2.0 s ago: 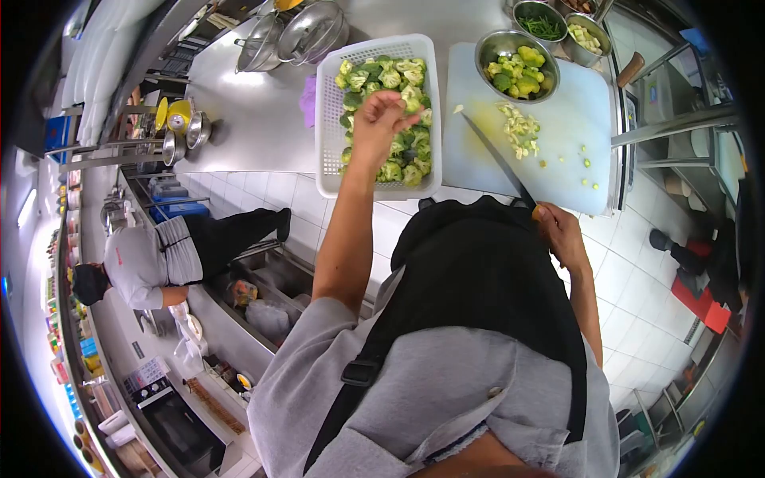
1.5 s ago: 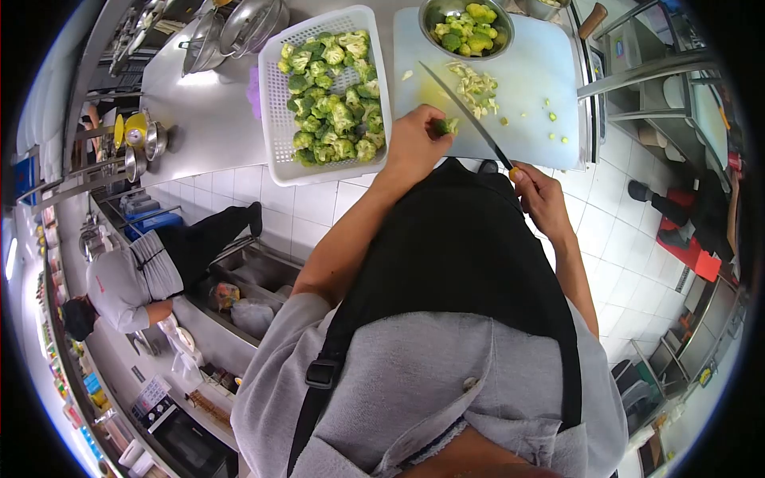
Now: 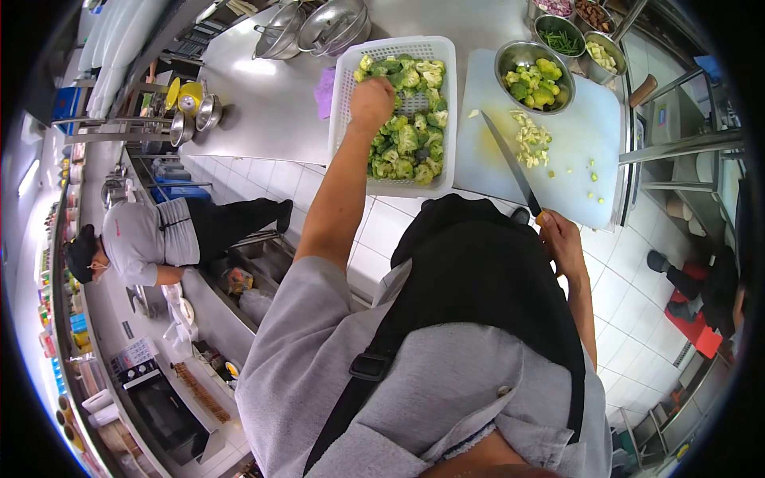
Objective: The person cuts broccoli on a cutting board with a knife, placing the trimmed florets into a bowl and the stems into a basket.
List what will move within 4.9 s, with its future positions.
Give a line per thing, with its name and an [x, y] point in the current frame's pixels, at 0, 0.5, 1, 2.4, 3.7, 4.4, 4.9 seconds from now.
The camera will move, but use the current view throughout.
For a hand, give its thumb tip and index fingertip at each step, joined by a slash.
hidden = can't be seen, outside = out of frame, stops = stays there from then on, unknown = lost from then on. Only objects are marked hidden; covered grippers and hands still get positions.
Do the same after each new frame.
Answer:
long knife with orange handle: [519, 176] [516, 171] [517, 171] [518, 171] [546, 207] [536, 195] [539, 186]
broccoli floret: hidden hidden hidden [417, 99] [496, 149] [506, 169] [507, 174]
left hand: [391, 95]/[387, 91] [402, 82]/[385, 85] [413, 94]/[399, 93] [401, 92]/[423, 81] [488, 143]/[492, 145] [498, 159]/[502, 163] [505, 182]/[505, 163]
right hand: [546, 214]/[536, 215] [546, 211]/[538, 216] [545, 212]/[538, 219] [549, 215]/[542, 220] [567, 257]/[570, 242] [556, 242]/[556, 231] [558, 231]/[554, 224]

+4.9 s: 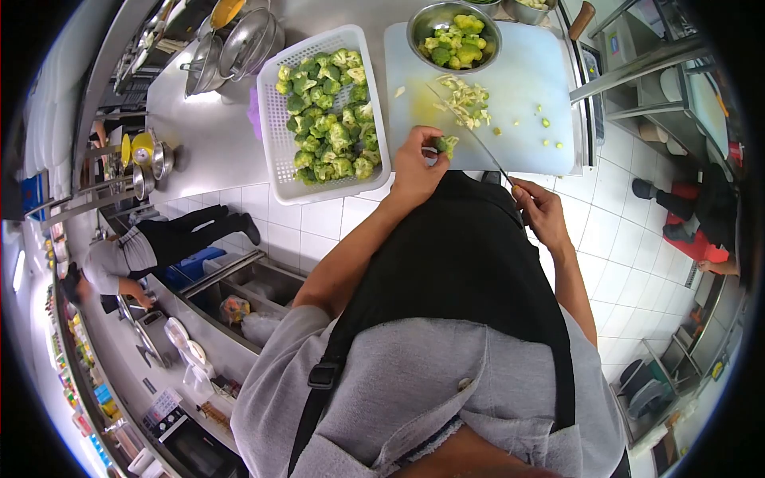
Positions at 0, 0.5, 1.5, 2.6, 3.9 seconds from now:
long knife with orange handle: [484, 147] [476, 148] [471, 145] [457, 140] [461, 127]
left hand: [446, 153]/[440, 134] [443, 157]/[446, 140] [446, 159]/[446, 148] [451, 158]/[448, 145] [341, 85]/[341, 87]
right hand: [515, 190]/[511, 183] [513, 191]/[506, 188] [509, 187]/[504, 184] [494, 174]/[490, 178] [494, 165]/[490, 163]

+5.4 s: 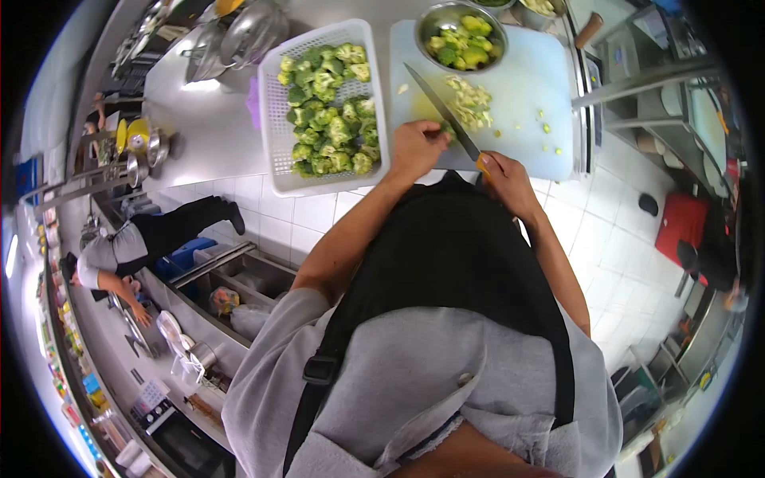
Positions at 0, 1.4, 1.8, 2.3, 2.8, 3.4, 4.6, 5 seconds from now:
long knife with orange handle: [457, 128] [453, 123] [469, 131] [462, 133] [453, 126] [453, 126] [471, 128] [472, 131]
broccoli floret: hidden [337, 79] [444, 133] [443, 133] [422, 105] hidden hidden hidden
left hand: [448, 136]/[439, 131] [326, 86]/[331, 66] [447, 134]/[435, 126] [446, 136]/[433, 129] [422, 109]/[410, 100] [303, 93]/[297, 93] [433, 143]/[430, 110] [444, 148]/[440, 121]
right hand: [485, 158]/[482, 169] [486, 156]/[480, 159] [500, 162]/[496, 168] [494, 171]/[491, 171] [485, 156]/[480, 164] [484, 157]/[479, 164] [503, 167]/[497, 167] [502, 169]/[497, 171]

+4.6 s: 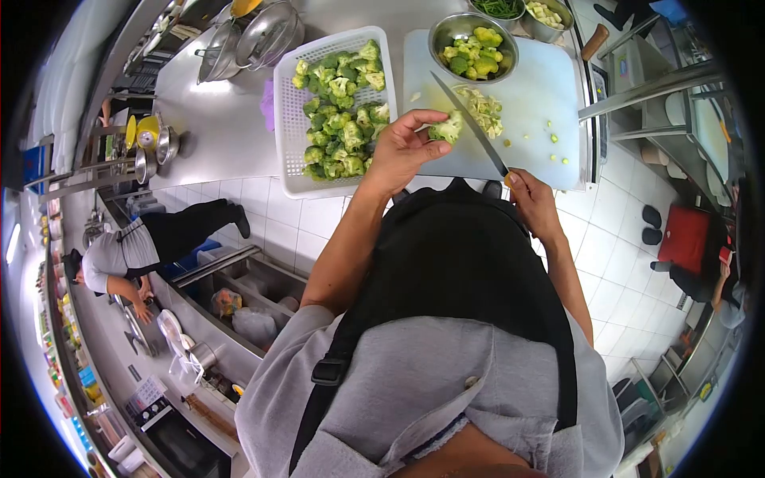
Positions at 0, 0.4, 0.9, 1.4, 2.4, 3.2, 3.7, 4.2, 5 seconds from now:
long knife with orange handle: [482, 136] [482, 140] [481, 139] [473, 140] [470, 132] [468, 131] [467, 129] [471, 137] [479, 140]
broccoli floret: [446, 128] [451, 133] [457, 140] [457, 140] hidden hidden hidden hidden hidden
broccoli floret: hidden hidden hidden hidden hidden hidden hidden [383, 97] [456, 136]
left hand: [447, 148]/[444, 117] [457, 154]/[454, 127] [460, 153]/[457, 135] [460, 151]/[455, 136] [310, 93]/[302, 92] [326, 71]/[317, 54] [318, 91]/[308, 91] [366, 96]/[375, 87] [456, 124]/[447, 134]

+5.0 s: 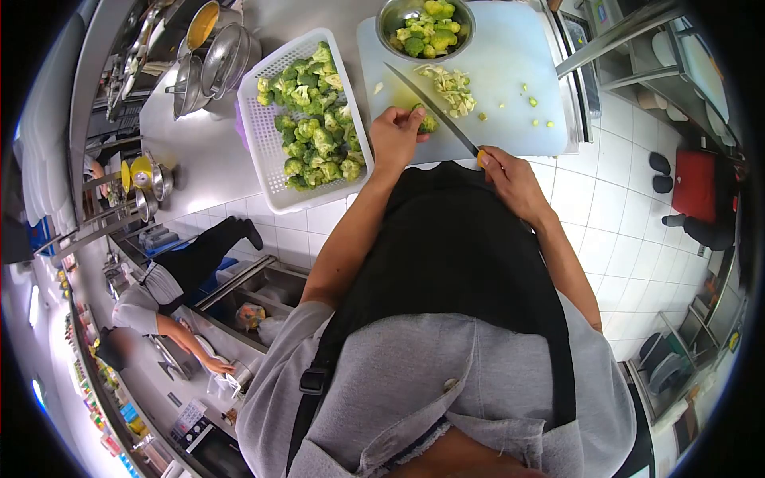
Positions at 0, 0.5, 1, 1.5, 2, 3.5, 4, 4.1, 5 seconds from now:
long knife with orange handle: [447, 121] [436, 113] [440, 108] [436, 107] [438, 105] [433, 116] [434, 106] stops
broccoli floret: [426, 121] [427, 119] [353, 107] hidden hidden hidden hidden hidden hidden
broccoli floret: hidden hidden hidden hidden hidden [424, 124] [350, 99] [294, 92] hidden
left hand: [422, 109]/[416, 120] [423, 108]/[419, 118] [348, 113]/[344, 98] [286, 115]/[282, 117] [293, 128]/[292, 119] [435, 125]/[415, 126] [362, 105]/[348, 102] [306, 96]/[290, 96] [306, 128]/[299, 100]
right hand: [485, 156]/[482, 157] [470, 142]/[468, 149] [476, 142]/[471, 143] [475, 141]/[470, 147] [478, 141]/[477, 149] [472, 148]/[471, 154] [470, 134]/[464, 143] stops

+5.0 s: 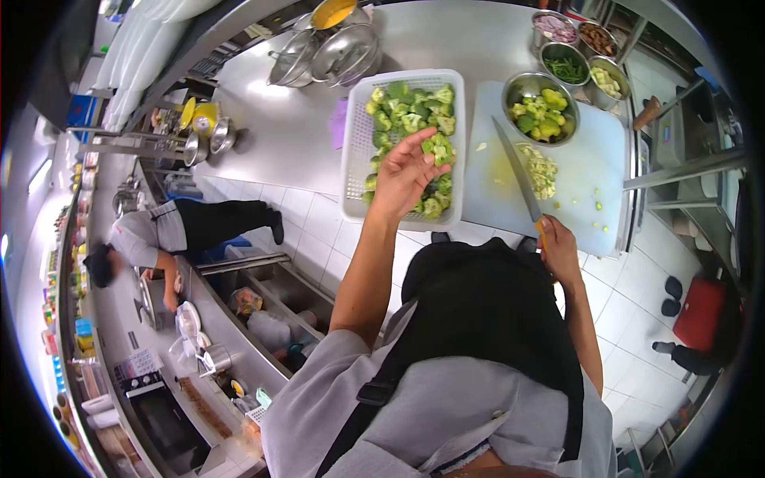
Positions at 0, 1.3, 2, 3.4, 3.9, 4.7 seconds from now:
long knife with orange handle: [522, 182] [520, 191] [514, 202] [527, 189] [522, 200] [527, 201]
broccoli floret: [438, 149] [511, 200] hidden hidden hidden hidden
left hand: [430, 156]/[431, 128] [514, 206]/[506, 196] [394, 104]/[384, 98] [380, 140]/[375, 132] [497, 194]/[502, 184] [511, 207]/[509, 193]
right hand: [545, 219]/[537, 221] [543, 229]/[538, 230] [544, 230]/[539, 243] [551, 224]/[543, 232] [546, 232]/[542, 239] [548, 241]/[544, 241]

